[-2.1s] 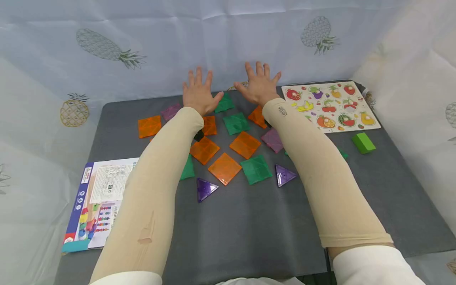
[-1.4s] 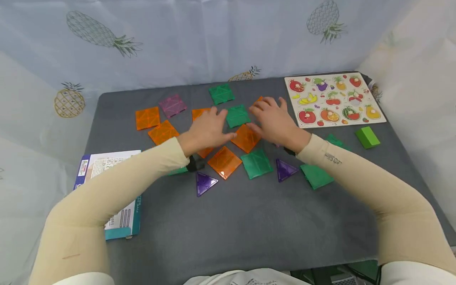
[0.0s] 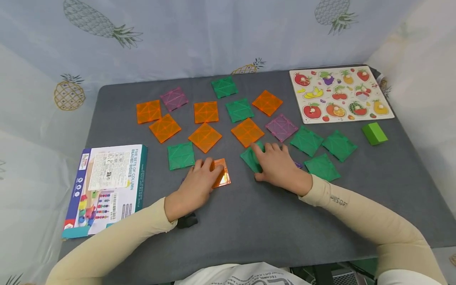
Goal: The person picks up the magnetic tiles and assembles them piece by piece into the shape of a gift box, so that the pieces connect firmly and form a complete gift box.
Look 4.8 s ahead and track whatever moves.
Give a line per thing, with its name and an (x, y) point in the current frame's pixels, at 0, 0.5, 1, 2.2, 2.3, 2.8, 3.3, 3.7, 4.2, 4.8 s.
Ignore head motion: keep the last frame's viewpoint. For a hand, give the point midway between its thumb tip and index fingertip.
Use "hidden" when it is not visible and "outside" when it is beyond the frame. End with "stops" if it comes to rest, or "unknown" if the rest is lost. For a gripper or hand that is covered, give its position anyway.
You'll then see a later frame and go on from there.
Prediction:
green square magnetic tile: (252, 158) (258, 166) (249, 175) stops
orange square magnetic tile: (205, 138) (205, 138) (205, 138) (212, 133) (213, 135) (217, 140) (225, 148) stops
purple triangular magnetic tile: (192, 178) (185, 181) (191, 190) stops
left hand: (216, 181) (223, 174) (226, 173) (217, 146) (212, 139) (214, 140) (224, 151) (225, 160) stops
right hand: (254, 161) (259, 169) (250, 178) (247, 178) (247, 177) (246, 177) (247, 177) (244, 157) (243, 137) (248, 138)

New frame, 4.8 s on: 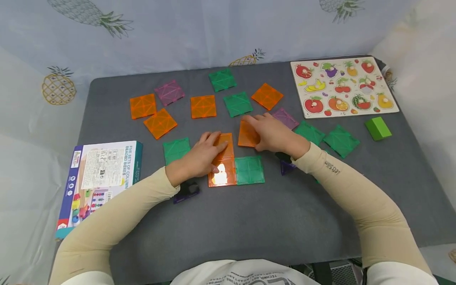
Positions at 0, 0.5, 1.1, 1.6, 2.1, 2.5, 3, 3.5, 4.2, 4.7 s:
orange square magnetic tile: (248, 135) (244, 146) (245, 148) (244, 151) stops
green square magnetic tile: (177, 150) (177, 150) (177, 150) (177, 150) (188, 151) (207, 138) (212, 128) (217, 125) (223, 131) (221, 131)
orange square magnetic tile: (203, 106) (203, 106) (203, 106) (203, 106) (203, 106) (203, 106) (206, 101) (206, 97) stops
left hand: (224, 157) (224, 157) (224, 159) (203, 152) (182, 149) (199, 138) (205, 130) (211, 128) (217, 135) (218, 139)
right hand: (247, 134) (239, 147) (240, 153) (240, 158) (241, 160) (241, 162) (242, 162) (242, 162) (240, 161) (235, 107)

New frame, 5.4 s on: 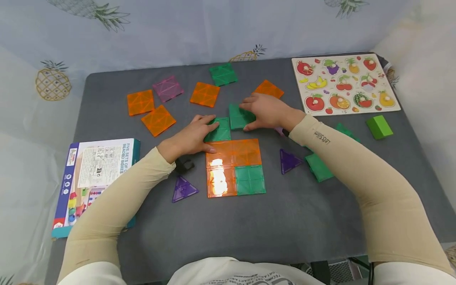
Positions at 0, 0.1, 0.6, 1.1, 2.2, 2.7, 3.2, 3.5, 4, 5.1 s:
orange square magnetic tile: (222, 182) (222, 182) (222, 182) (222, 182) (222, 182) (222, 182) (222, 182) (220, 165) (224, 154) (224, 154)
green square magnetic tile: (250, 180) (250, 180) (250, 180) (250, 180) (250, 180) (250, 180) (250, 180) (247, 162) (247, 153) (247, 153)
orange square magnetic tile: (220, 154) (220, 154) (220, 154) (220, 154) (220, 154) (220, 154) (220, 154) (217, 140) (220, 129) (220, 129)
orange square magnetic tile: (247, 152) (247, 152) (247, 152) (247, 152) (247, 152) (247, 152) (247, 152) (244, 136) (244, 126) (244, 126)
green square magnetic tile: (220, 130) (220, 130) (220, 130) (219, 126) (217, 125) (217, 125) (217, 125) (214, 116) (216, 108) (216, 108)
green square magnetic tile: (240, 117) (241, 121) (242, 126) (242, 125) (242, 123) (242, 123) (242, 123) (239, 114) (240, 106) (240, 106)
orange square magnetic tile: (158, 120) (158, 120) (158, 120) (158, 120) (185, 139) (196, 149) (202, 143) (201, 137) (205, 134) (197, 131)
purple square magnetic tile: (280, 130) (280, 130) (280, 130) (280, 130) (272, 129) (267, 137) (266, 129) (272, 119) (268, 131) (268, 123)
left hand: (218, 136) (217, 136) (217, 136) (214, 131) (182, 142) (199, 155) (211, 153) (208, 148) (208, 142) (207, 91)
right hand: (242, 116) (242, 120) (241, 127) (242, 120) (272, 129) (267, 139) (263, 132) (268, 124) (262, 134) (236, 167)

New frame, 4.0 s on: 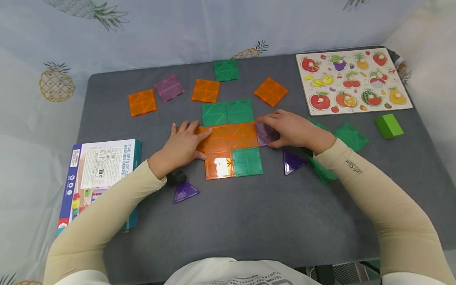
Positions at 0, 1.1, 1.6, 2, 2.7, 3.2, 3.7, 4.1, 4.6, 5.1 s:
orange square magnetic tile: (199, 138) (185, 128) stops
purple square magnetic tile: (266, 134) (265, 123) stops
orange square magnetic tile: (205, 90) (209, 92) (208, 89) (194, 126) (195, 159) (190, 159) (185, 154) stops
orange square magnetic tile: (271, 92) (271, 92) (271, 92) (271, 92) (271, 92) (271, 92) (265, 91) (265, 96) (267, 140) (266, 146)
purple triangular magnetic tile: (185, 192) (185, 192) (185, 192) (185, 192) (184, 190) (181, 197) (177, 200) hidden hidden hidden
left hand: (209, 142) (208, 90) (205, 87) (194, 126) (196, 164) (187, 178) (183, 180) (219, 171) (221, 158) (217, 155)
right hand: (264, 134) (237, 169) (233, 169) unknown

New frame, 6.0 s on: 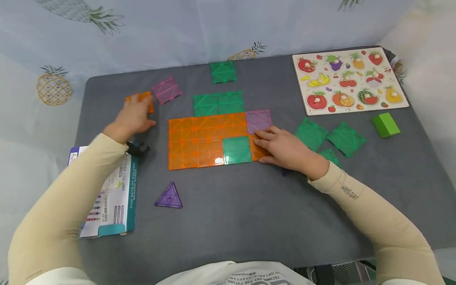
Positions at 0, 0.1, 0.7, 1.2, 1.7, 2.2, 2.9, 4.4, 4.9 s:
orange square magnetic tile: (182, 130) (182, 130) (182, 130) (182, 130) (182, 130) (182, 130) (182, 130) (179, 123) (186, 119)
orange square magnetic tile: (182, 155) (182, 155) (182, 155) (182, 155) (182, 155) (182, 155) (182, 155) (178, 149) (186, 145)
orange square magnetic tile: (144, 104) (145, 104) (147, 119) (210, 183) (216, 179) (209, 177) stops
green square magnetic tile: (311, 133) (311, 133) (311, 133) (311, 133) (311, 133) (302, 133) (248, 174) (236, 176) (236, 176)
right hand: (256, 152) (256, 152) (255, 151) (255, 151) (257, 149) (300, 134) (249, 177) (211, 114) (204, 97)

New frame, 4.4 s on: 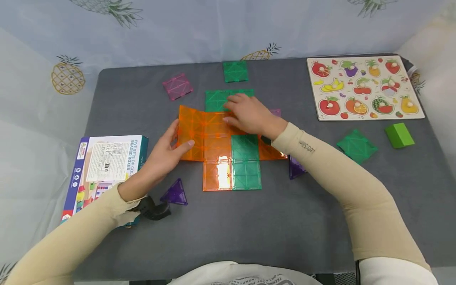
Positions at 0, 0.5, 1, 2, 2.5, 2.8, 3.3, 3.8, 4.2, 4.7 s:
green square magnetic tile: (244, 93) (251, 95) (250, 95) (248, 104) stops
orange square magnetic tile: (191, 120) (199, 117) (200, 117) (202, 122) (203, 119) (205, 117) stops
purple square magnetic tile: (275, 114) hidden hidden hidden (267, 121) (266, 116) (264, 111) stops
orange square magnetic tile: (192, 146) (199, 144) (200, 143) (204, 147) (202, 145) (204, 142) stops
orange square magnetic tile: (271, 151) (271, 151) (271, 151) (271, 151) (272, 152) (271, 151) (269, 139) stops
green square magnetic tile: (247, 175) (247, 175) (247, 175) (247, 175) (247, 175) (247, 175) (247, 175) (252, 166) (253, 164) (244, 161)
left hand: (183, 129) (202, 130) (204, 132) (208, 133) (208, 130) (211, 128) (210, 128) (208, 130) (205, 124) (206, 125)
right hand: (223, 113) (217, 95) (214, 95) (250, 109) (268, 117) (262, 111) (236, 161) (233, 184) (230, 189) (225, 182)

